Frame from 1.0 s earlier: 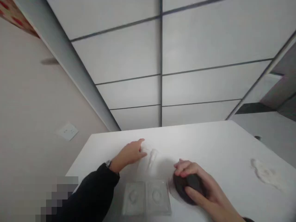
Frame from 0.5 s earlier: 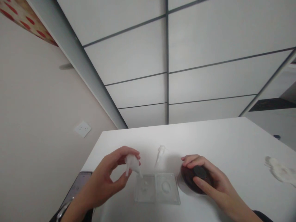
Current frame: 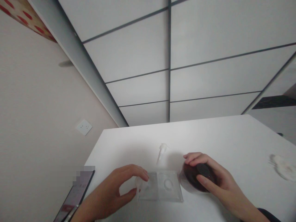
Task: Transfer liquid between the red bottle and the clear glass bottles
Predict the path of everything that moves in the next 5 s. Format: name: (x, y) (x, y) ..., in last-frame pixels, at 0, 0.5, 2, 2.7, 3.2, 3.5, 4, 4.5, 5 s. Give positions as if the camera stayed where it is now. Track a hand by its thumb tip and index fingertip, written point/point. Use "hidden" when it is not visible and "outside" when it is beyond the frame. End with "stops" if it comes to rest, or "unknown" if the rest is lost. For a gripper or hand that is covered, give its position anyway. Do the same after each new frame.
white pump dispenser head: (162, 151) (162, 151) (166, 180) (167, 183) stops
left hand: (133, 188)/(146, 184) (139, 155)/(147, 143) (159, 194)/(174, 175) outside/(148, 161) (151, 199)/(150, 171) (148, 208)/(147, 166) (143, 186)/(148, 174) (139, 182)/(144, 170) (137, 182)/(143, 171)
right hand: (196, 173)/(190, 168) (195, 172)/(190, 167) (193, 174)/(189, 166) outside/(179, 159) (215, 192)/(185, 156) (202, 170)/(187, 156) (203, 152)/(196, 146) (200, 152)/(194, 147) (200, 155)/(193, 150)

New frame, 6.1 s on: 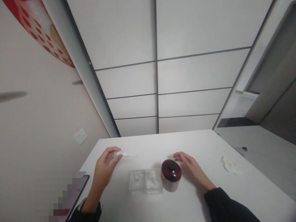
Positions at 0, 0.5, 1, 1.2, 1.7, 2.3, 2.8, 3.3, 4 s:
white pump dispenser head: (120, 154) (137, 152) (137, 156) stops
white pump dispenser head: (153, 176) (153, 176) (153, 176) (153, 176) (154, 176) (154, 172) (158, 169) (165, 150) (160, 151)
left hand: (121, 154)/(118, 152) (137, 153)/(134, 154) (139, 161)/(139, 150) (137, 158)/(138, 149) (133, 151)/(135, 147) (133, 152)/(136, 148) (133, 152)/(136, 149) stops
right hand: (176, 157)/(174, 155) (181, 153)/(176, 159) (182, 152)/(179, 157) (161, 164)/(157, 163) (160, 176)/(156, 179) (161, 178)/(158, 178) (161, 174)/(156, 171) (162, 151)/(165, 151) (163, 150)/(163, 150)

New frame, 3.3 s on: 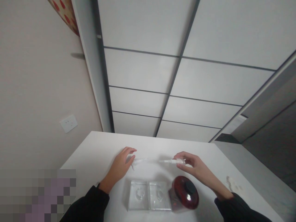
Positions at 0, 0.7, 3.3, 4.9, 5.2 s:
white pump dispenser head: (177, 162) (164, 160) (166, 162) stops
small black bottle cap: (190, 188) (190, 188) (187, 204) (183, 183) (183, 183)
left hand: (132, 155)/(136, 153) (133, 156)/(135, 153) (198, 212)/(192, 209) (133, 211)/(137, 177) (130, 217)/(133, 184)
right hand: (174, 162)/(174, 161) (167, 158)/(166, 158) unknown

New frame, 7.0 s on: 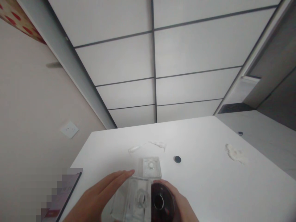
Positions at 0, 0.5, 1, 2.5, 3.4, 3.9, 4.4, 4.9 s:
left hand: (115, 217)/(130, 175) (118, 221)/(133, 171) (117, 218)/(137, 171) (120, 209)/(144, 170) (119, 211)/(145, 170) (120, 214)/(143, 173) unknown

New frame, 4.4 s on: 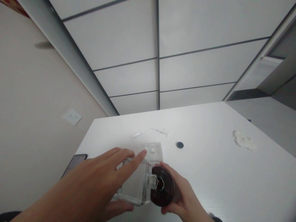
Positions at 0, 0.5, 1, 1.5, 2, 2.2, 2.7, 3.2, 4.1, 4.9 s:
right hand: (159, 218)/(157, 167) (157, 216)/(157, 166) (157, 216)/(156, 166) (155, 211)/(156, 168) (158, 203)/(155, 169) stops

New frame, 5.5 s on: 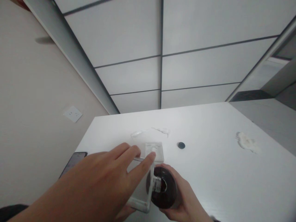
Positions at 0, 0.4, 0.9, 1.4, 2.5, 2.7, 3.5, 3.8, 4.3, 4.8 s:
square clear glass bottle: (138, 184) (140, 185) (140, 185) (142, 186) (143, 187) (144, 187) (146, 187) (145, 188) (147, 189) (145, 186)
left hand: (125, 187)/(155, 157) (125, 187)/(157, 158) (126, 186)/(156, 158) (128, 185)/(157, 157) (128, 183)/(159, 158) (130, 184)/(160, 158) (128, 189)/(160, 159) (128, 191)/(159, 161) (126, 190)/(163, 159) (127, 185)/(158, 164)

